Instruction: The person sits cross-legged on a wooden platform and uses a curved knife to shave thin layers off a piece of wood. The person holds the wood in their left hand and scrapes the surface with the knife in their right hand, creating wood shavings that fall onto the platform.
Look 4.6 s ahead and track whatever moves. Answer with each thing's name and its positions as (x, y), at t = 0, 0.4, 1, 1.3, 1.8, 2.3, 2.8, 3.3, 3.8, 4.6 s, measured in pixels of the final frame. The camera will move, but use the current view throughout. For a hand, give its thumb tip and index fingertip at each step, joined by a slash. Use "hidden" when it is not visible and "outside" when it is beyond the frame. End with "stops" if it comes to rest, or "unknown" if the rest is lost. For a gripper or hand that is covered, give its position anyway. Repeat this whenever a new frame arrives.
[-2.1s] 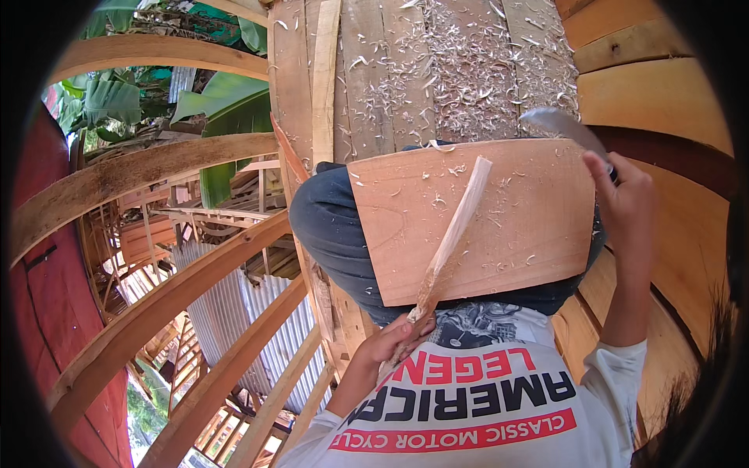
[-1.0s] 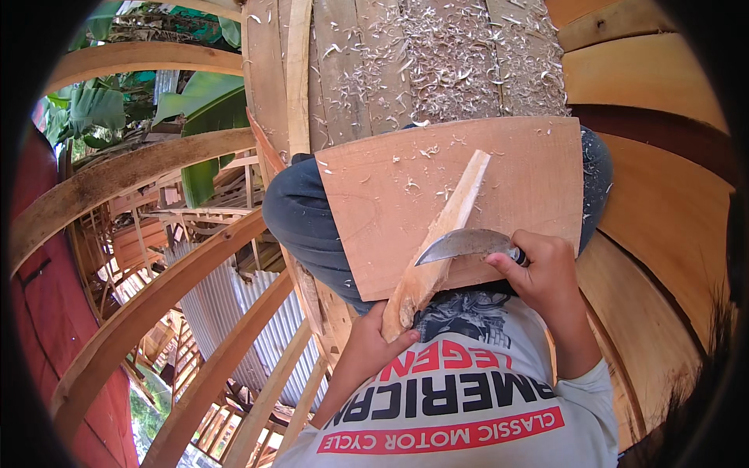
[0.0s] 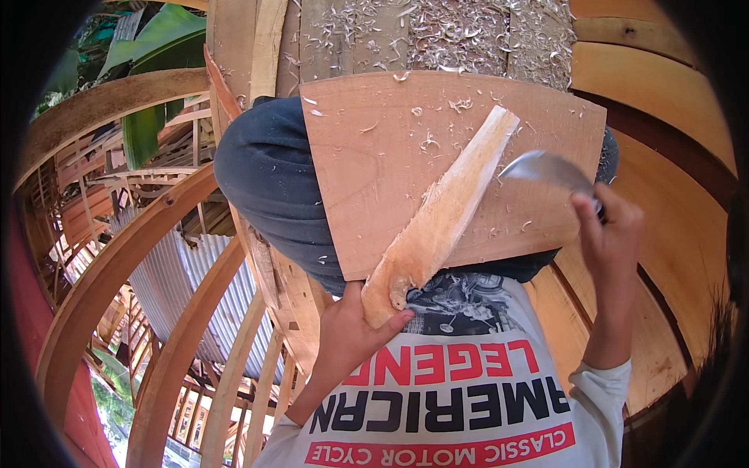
curved knife: (564, 174) (557, 136) (550, 139) (473, 244) (536, 96) (482, 252) (476, 228) (499, 234) (543, 159) (475, 240)
left hand: (408, 316)/(370, 281) (412, 313)/(373, 279) (413, 313)/(377, 282) (410, 314)/(374, 277) (410, 312)/(372, 281) (409, 311)/(381, 276) (402, 306)/(396, 275) (406, 316)/(398, 283) stops
right hand: (561, 197)/(592, 216) (556, 157)/(584, 171) (552, 161)/(584, 175) (479, 260)/(522, 249) (547, 116)/(584, 140) (488, 264)/(526, 260) (481, 243)/(532, 227) (502, 252)/(542, 243) (542, 174)/(583, 190) (479, 264)/(519, 255)

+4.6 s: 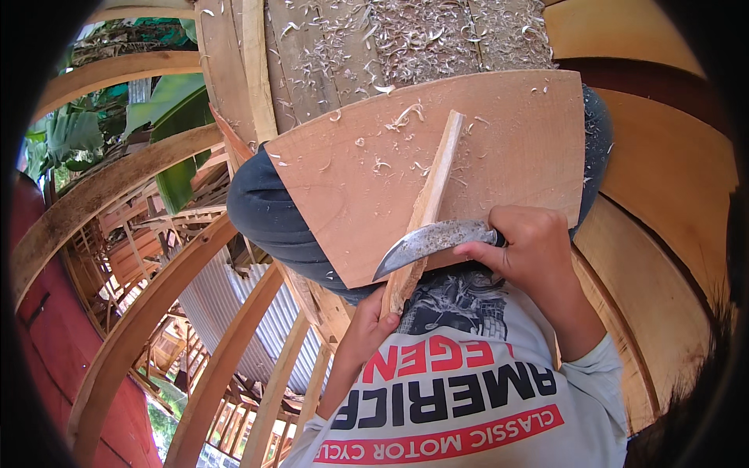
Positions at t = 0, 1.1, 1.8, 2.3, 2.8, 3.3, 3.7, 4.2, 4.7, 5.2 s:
curved knife: (452, 234) (501, 138) (545, 77) (545, 83) (556, 82) (512, 221) (482, 239) (510, 194) (484, 248) (491, 224)
long tapered piece of wood: (412, 260) (412, 260) (389, 218) (495, 97) (413, 155) (413, 268) (417, 265) (421, 270) stops
left hand: (396, 312)/(404, 289) (406, 310)/(403, 285) (405, 312)/(370, 262) (488, 218)/(420, 151) (424, 258)/(377, 212) (413, 315)/(395, 301) (415, 315)/(390, 299) (414, 319)/(391, 294) stops
right hand: (457, 256)/(504, 242) (516, 131)/(556, 146) (548, 110)/(559, 131) (546, 104)/(550, 122) (548, 104)/(555, 120) (513, 230)/(530, 236) (484, 256)/(518, 248) (509, 212)/(545, 217) (485, 264)/(523, 252) (490, 241)/(531, 227)

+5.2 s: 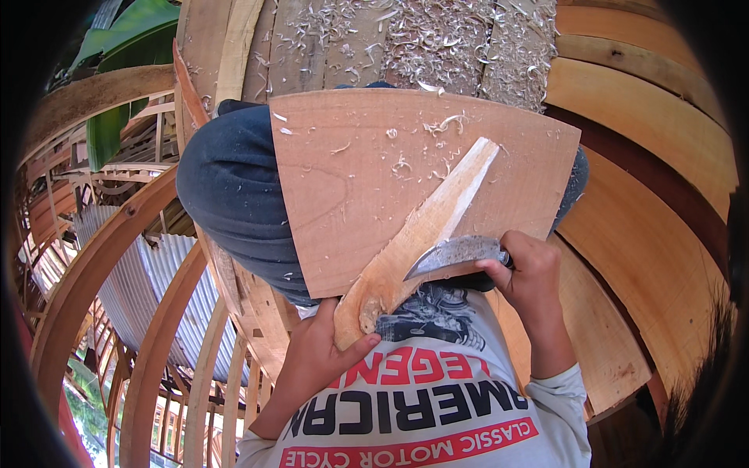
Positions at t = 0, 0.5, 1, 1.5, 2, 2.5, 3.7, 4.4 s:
curved knife: (470, 249) (542, 169) (479, 230) (580, 124) (459, 248) (427, 248) (498, 198) (502, 149)
long tapered piece of wood: (383, 283) (383, 283) (384, 286) (380, 293) (367, 284) (359, 287) (370, 285) (373, 282)
left hand: (378, 336)/(345, 300) (377, 337)/(344, 299) (376, 339)/(343, 299) (374, 341)/(343, 308) (334, 331)/(357, 313) (325, 321)/(355, 311) (340, 322)/(363, 305) (348, 329)/(371, 308)
right hand: (469, 266)/(508, 260) (531, 199)/(554, 212) (481, 241)/(519, 241) (571, 149)/(582, 176) (465, 267)/(500, 258) (435, 268)/(476, 253) (514, 213)/(542, 226) (524, 168)/(546, 179)

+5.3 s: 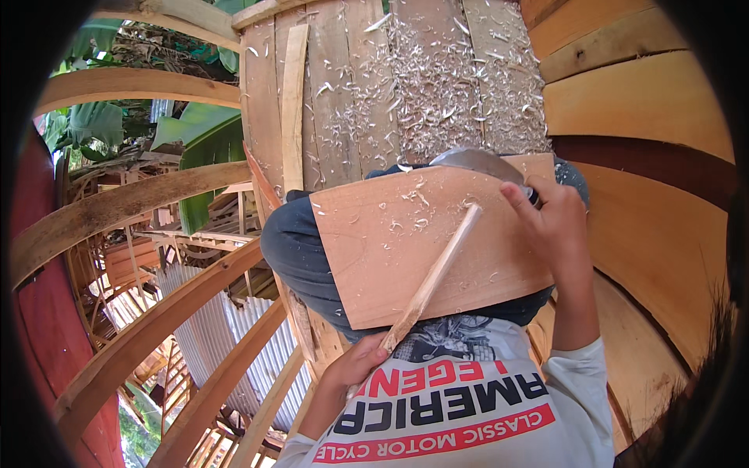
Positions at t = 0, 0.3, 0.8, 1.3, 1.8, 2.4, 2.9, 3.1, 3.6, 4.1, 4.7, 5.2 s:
curved knife: (494, 166) (498, 159) (515, 172) (547, 131) (552, 131) (553, 134) (530, 155) (506, 213) (510, 218) (538, 199) (541, 202) (545, 194)
long tapered piece of wood: (408, 318) (375, 275) (504, 202) (449, 160) (403, 149) (293, 142) (380, 125) (403, 115) (431, 165) (473, 153) (415, 124) (255, 178)
left hand: (386, 350)/(406, 335) (387, 341)/(374, 300) (512, 278)/(459, 230) (465, 239)/(425, 205) (431, 205)/(412, 160) (315, 179)/(300, 138) (386, 145)/(403, 144) (405, 124)/(427, 125) (427, 247)/(398, 196) (451, 316)/(413, 250) (469, 275)/(448, 220) (483, 270)/(436, 204)
right hand: (507, 185)/(531, 197) (487, 192)/(497, 203) (491, 177)/(494, 182) (515, 175)/(517, 176) (521, 174)/(531, 173) (522, 175)/(534, 170) (495, 219)/(517, 209) (452, 279)/(483, 266) (448, 268)/(479, 270) (466, 231)/(494, 243) (481, 245)/(505, 251) (524, 247)/(516, 246)

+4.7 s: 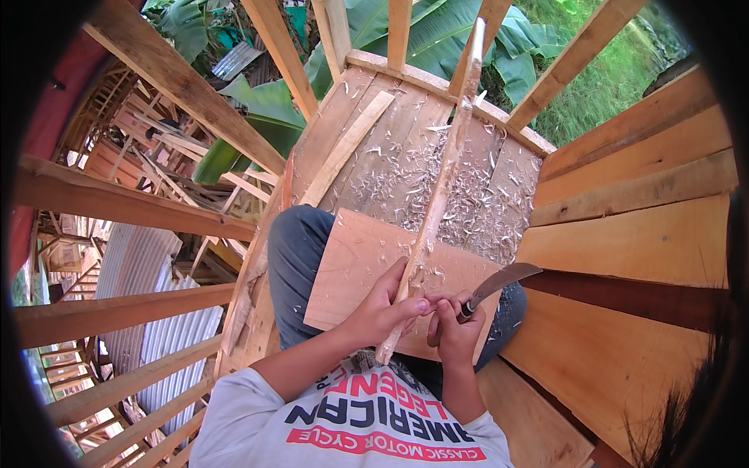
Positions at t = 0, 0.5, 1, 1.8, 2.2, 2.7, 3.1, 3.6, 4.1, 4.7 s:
curved knife: (491, 285) (496, 281) (518, 268) (541, 272) (564, 275) (457, 296) (439, 308) (460, 291) (413, 327) (377, 337)
long tapered piece of wood: (440, 197) (336, 165) (317, 282) (386, 288) (395, 302) (400, 283) (415, 305) (408, 303) (384, 313) (357, 322)
left hand: (430, 301)/(427, 268) (442, 299)/(426, 250) (446, 324)/(438, 266) (364, 299)/(364, 255) (359, 326)/(360, 300) (389, 315)/(388, 291) (395, 338)/(393, 315) (388, 345)/(387, 321) (366, 362)/(371, 341) (348, 363)/(346, 356)
right hand: (438, 301)/(453, 314) (470, 310)/(461, 313) (487, 302)/(494, 300) (504, 302)/(514, 300) (530, 285)/(536, 292) (461, 308)/(448, 323) (436, 311)/(451, 317) (461, 300)/(470, 313) (413, 336)/(430, 340) (380, 347)/(404, 353)

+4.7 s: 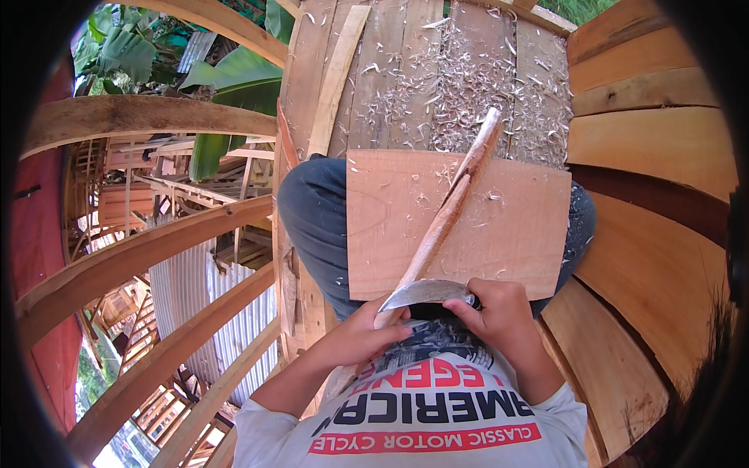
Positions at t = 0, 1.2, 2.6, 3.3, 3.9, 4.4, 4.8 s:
curved knife: (439, 290) (446, 281) (514, 252) (506, 259) (500, 265) (462, 283) (474, 272)
long tapered piece of wood: (412, 277) (426, 273) (435, 287) (436, 274) (432, 275) (434, 274) (438, 269)
left hand: (413, 330)/(409, 317) (409, 335)/(412, 330) (410, 344)/(409, 335) (415, 336)/(413, 325) stops
right hand: (445, 304)/(473, 300) (447, 293)/(484, 292) (510, 266)/(543, 278) unknown

